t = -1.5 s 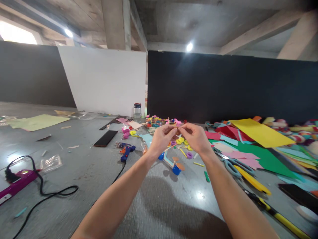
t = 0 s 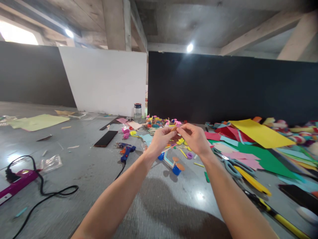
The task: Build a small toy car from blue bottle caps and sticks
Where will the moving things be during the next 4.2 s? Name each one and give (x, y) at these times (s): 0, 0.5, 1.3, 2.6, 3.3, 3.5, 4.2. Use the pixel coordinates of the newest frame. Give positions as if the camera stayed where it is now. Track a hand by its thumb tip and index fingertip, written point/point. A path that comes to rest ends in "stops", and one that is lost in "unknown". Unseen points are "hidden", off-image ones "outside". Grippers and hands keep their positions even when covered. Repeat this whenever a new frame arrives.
left hand: (180, 130)/(180, 134) (178, 127)/(178, 132) (178, 129)/(180, 132) (181, 129)/(182, 134) (177, 129)/(177, 130) (176, 128)/(175, 129) (175, 126)/(176, 128)
right hand: (178, 129)/(177, 132) (180, 127)/(179, 132) (179, 128)/(174, 126) (181, 126)/(178, 128) (179, 127)/(178, 130) (179, 125)/(180, 134) (178, 127)/(180, 133)

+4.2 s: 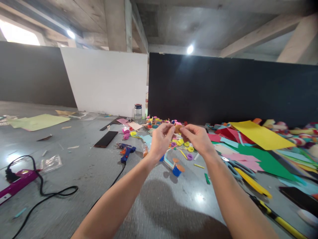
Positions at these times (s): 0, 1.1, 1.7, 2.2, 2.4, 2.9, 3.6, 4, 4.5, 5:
right hand: (179, 128)/(180, 134) (179, 129)/(177, 131) (179, 130)/(178, 130) (178, 131)/(176, 132) (177, 131)/(175, 133) (180, 130)/(175, 126) stops

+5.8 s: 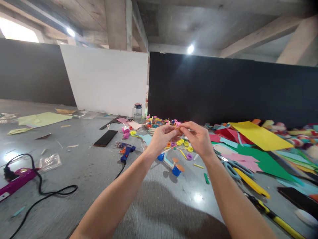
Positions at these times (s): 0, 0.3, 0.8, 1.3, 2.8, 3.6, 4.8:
small orange clay piece: (178, 129) (178, 129) (176, 128) (179, 129) (178, 130) (184, 148) (183, 154)
left hand: (181, 130)/(180, 131) (181, 129)/(180, 131) (180, 129)/(180, 131) (182, 131)/(182, 131) (176, 132)/(179, 130) (184, 150)/(183, 149) (184, 156)/(185, 155)
right hand: (182, 128)/(177, 127) (183, 128)/(176, 128) (181, 130)/(174, 127) (181, 128)/(178, 130) (183, 127)/(181, 130) (186, 146)/(184, 148) (186, 154)/(184, 154)

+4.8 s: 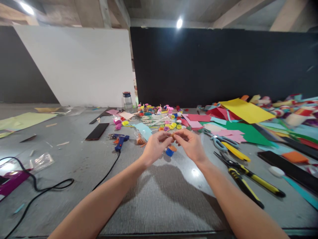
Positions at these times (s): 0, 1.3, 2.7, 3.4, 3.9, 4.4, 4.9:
toy car of blue bottle caps and sticks: (169, 149) (169, 149) (169, 149) (169, 149) (169, 149) (162, 146) (165, 147)
left hand: (172, 138)/(174, 137) (171, 138)/(174, 139) (172, 139)/(174, 140) (170, 135)/(172, 138) (168, 136)/(169, 138) (156, 128)/(155, 130) (155, 131)/(155, 132)
right hand: (174, 135)/(172, 136) (174, 136)/(167, 135) (174, 136)/(173, 137) (173, 136)/(173, 137) (177, 132)/(175, 133) (166, 152)/(169, 138) (173, 153)/(170, 140)

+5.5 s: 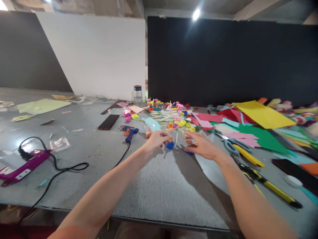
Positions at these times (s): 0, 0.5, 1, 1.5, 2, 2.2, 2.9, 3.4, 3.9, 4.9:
toy car of blue bottle caps and sticks: (179, 146) (178, 146) (181, 145) (178, 144) (178, 145) (179, 145) (178, 144) (180, 138) stops
left hand: (171, 139)/(170, 139) (172, 141)/(171, 142) (168, 136)/(169, 135) (174, 144)/(174, 143) (177, 144)/(177, 145) (179, 142)/(179, 145) (175, 144)/(176, 142) (183, 149)/(185, 150) stops
right hand: (185, 149)/(182, 135) (176, 145)/(177, 145) (178, 154)/(180, 156) (187, 150)/(185, 152) (178, 150)/(178, 150) (180, 148)/(181, 150) (187, 154)/(183, 152) (188, 154)/(183, 148) (187, 154)/(183, 148) (191, 154)/(183, 143)

